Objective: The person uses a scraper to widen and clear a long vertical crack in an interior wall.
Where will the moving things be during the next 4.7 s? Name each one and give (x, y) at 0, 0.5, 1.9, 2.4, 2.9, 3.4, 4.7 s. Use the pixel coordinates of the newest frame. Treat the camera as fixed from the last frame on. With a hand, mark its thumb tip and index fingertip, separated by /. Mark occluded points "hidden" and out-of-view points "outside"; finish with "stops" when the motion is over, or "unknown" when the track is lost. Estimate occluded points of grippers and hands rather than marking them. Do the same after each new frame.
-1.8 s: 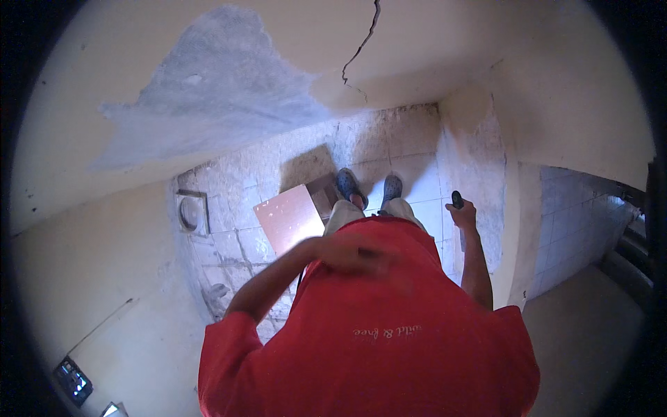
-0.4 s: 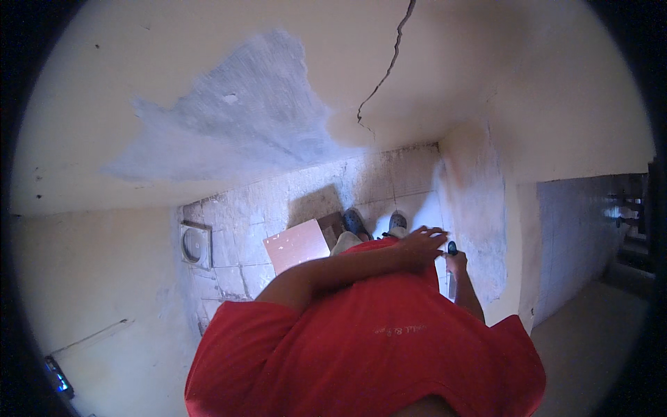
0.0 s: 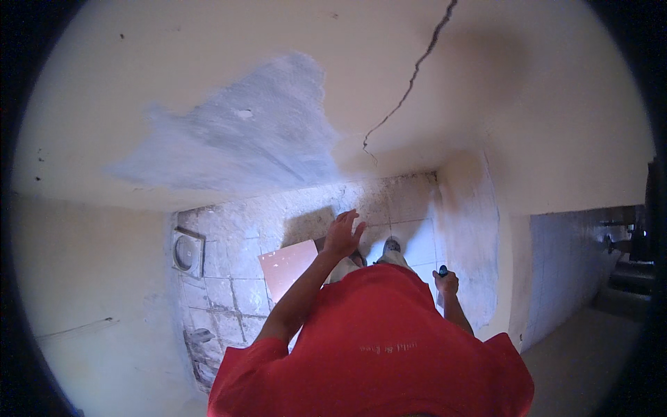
scraper with black and green handle: (442, 281) (398, 199) (375, 171) (379, 162) (377, 158) (378, 158) (380, 188)
left hand: (364, 225)/(356, 213) (337, 111)/(316, 86) (345, 112)/(329, 102) (345, 111)/(329, 102) (346, 111)/(330, 103) (346, 109)/(332, 101) (334, 107)/(325, 100)
right hand: (434, 273)/(442, 276) (384, 196)/(389, 205) (373, 168)/(378, 170) (379, 157)/(378, 159) (372, 151)/(374, 154) (370, 152)/(375, 157) (368, 185)/(375, 190)

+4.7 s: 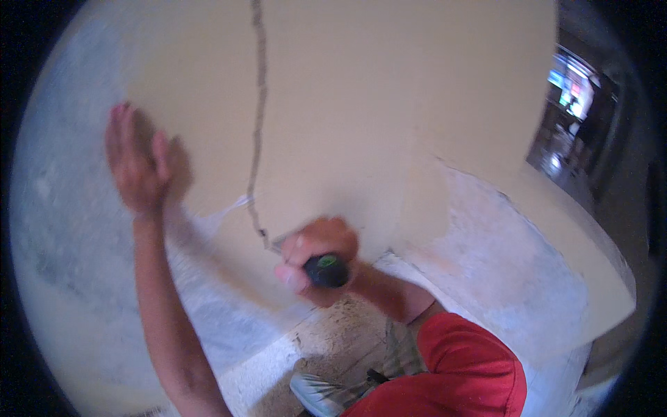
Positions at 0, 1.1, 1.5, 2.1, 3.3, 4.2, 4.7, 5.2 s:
scraper with black and green handle: (311, 262) (330, 305) (340, 303) (286, 209) (277, 197) (247, 211) (281, 218) (258, 205)
left hand: (156, 131)/(132, 105) (153, 130)/(141, 106) (140, 152)/(116, 131) (178, 186)/(147, 157) (169, 188)/(141, 161) (165, 192)/(135, 164) (164, 195)/(135, 167) (159, 194)/(131, 167)
right hand: (278, 269)/(302, 272) (314, 312)/(333, 315) (322, 307)/(336, 310) (294, 185)/(306, 209) (251, 168)/(272, 189) (244, 184)/(270, 207) (285, 198)/(306, 214) (252, 177)/(273, 202)

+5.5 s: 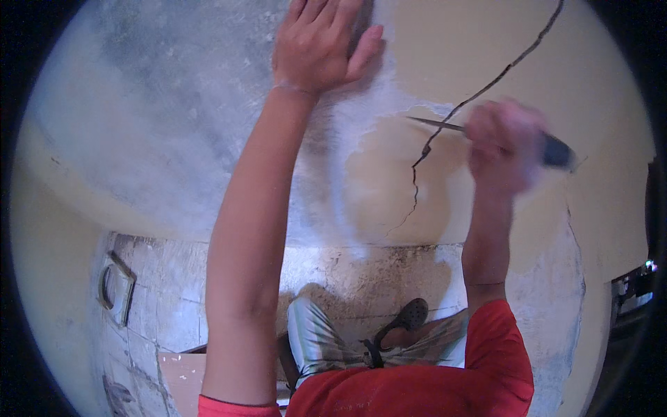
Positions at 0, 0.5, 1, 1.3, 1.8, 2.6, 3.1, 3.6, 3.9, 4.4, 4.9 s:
scraper with black and green handle: (491, 137) (482, 113) (491, 119) (493, 131) (497, 121) (498, 125) (516, 131) (515, 138) (523, 126) (496, 131) (479, 134)
right hand: (503, 102)/(509, 135) (494, 86)/(483, 112) (505, 97)/(492, 120) (515, 115)/(507, 133) (510, 92)/(508, 128) (520, 105)/(515, 135) (533, 110)/(529, 141) (535, 110)/(526, 128) (542, 107)/(539, 132) (515, 110)/(507, 135) (499, 112)/(483, 134)

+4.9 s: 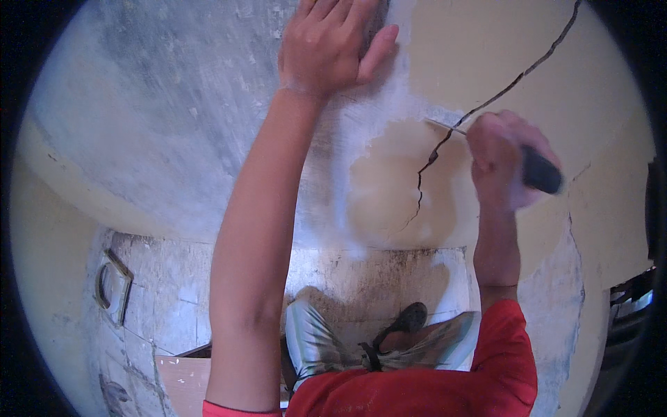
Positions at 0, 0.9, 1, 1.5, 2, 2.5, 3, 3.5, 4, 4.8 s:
scraper with black and green handle: (494, 148) (537, 170) (500, 134) (515, 143) (537, 154) (510, 138) (447, 120) (467, 116) (502, 158) (479, 146)
right hand: (516, 127)/(499, 149) (544, 152)/(538, 178) (518, 120)/(510, 145) (501, 121)/(503, 140) (540, 146)/(542, 162) (519, 117)/(513, 129) (460, 116)/(455, 113) (478, 121)/(478, 145) (451, 110)/(452, 110) (412, 93)/(414, 94)

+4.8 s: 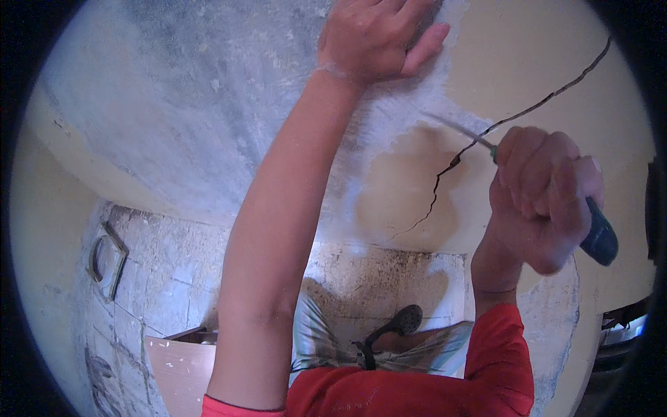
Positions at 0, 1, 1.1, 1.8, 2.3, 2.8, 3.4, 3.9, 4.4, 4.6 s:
scraper with black and green handle: (519, 173) (481, 159) (493, 169) (478, 161) (511, 160) (522, 166) (507, 169) (538, 196) (535, 205) (491, 182)
right hand: (461, 108)/(464, 110) (473, 154)/(480, 159) (469, 161)/(481, 155) (487, 156)/(491, 164) (544, 159)/(538, 187) (535, 172)/(533, 198) (517, 164)/(511, 183) (528, 180)/(528, 182) (521, 153)/(518, 158) (495, 181)/(494, 181)

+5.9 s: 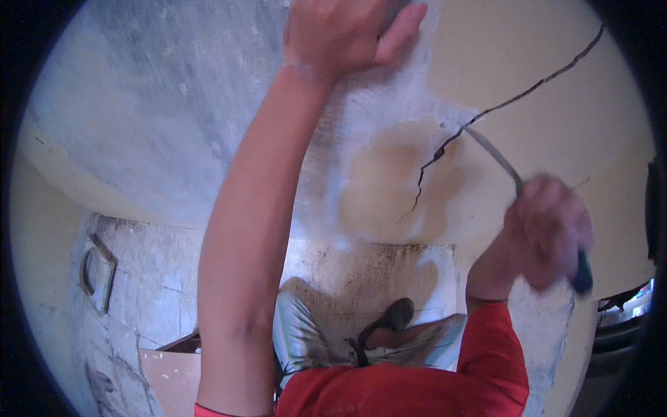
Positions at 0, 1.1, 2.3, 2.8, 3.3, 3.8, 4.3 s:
scraper with black and green handle: (530, 201) (523, 132) (468, 128) (489, 178) (480, 157) (443, 145) (454, 148)
right hand: (531, 211)/(528, 225) (582, 164)/(551, 186) (456, 144)/(456, 135) (456, 158)/(450, 145) (448, 158)/(451, 157) (453, 153)/(448, 151) (444, 150)/(444, 160)

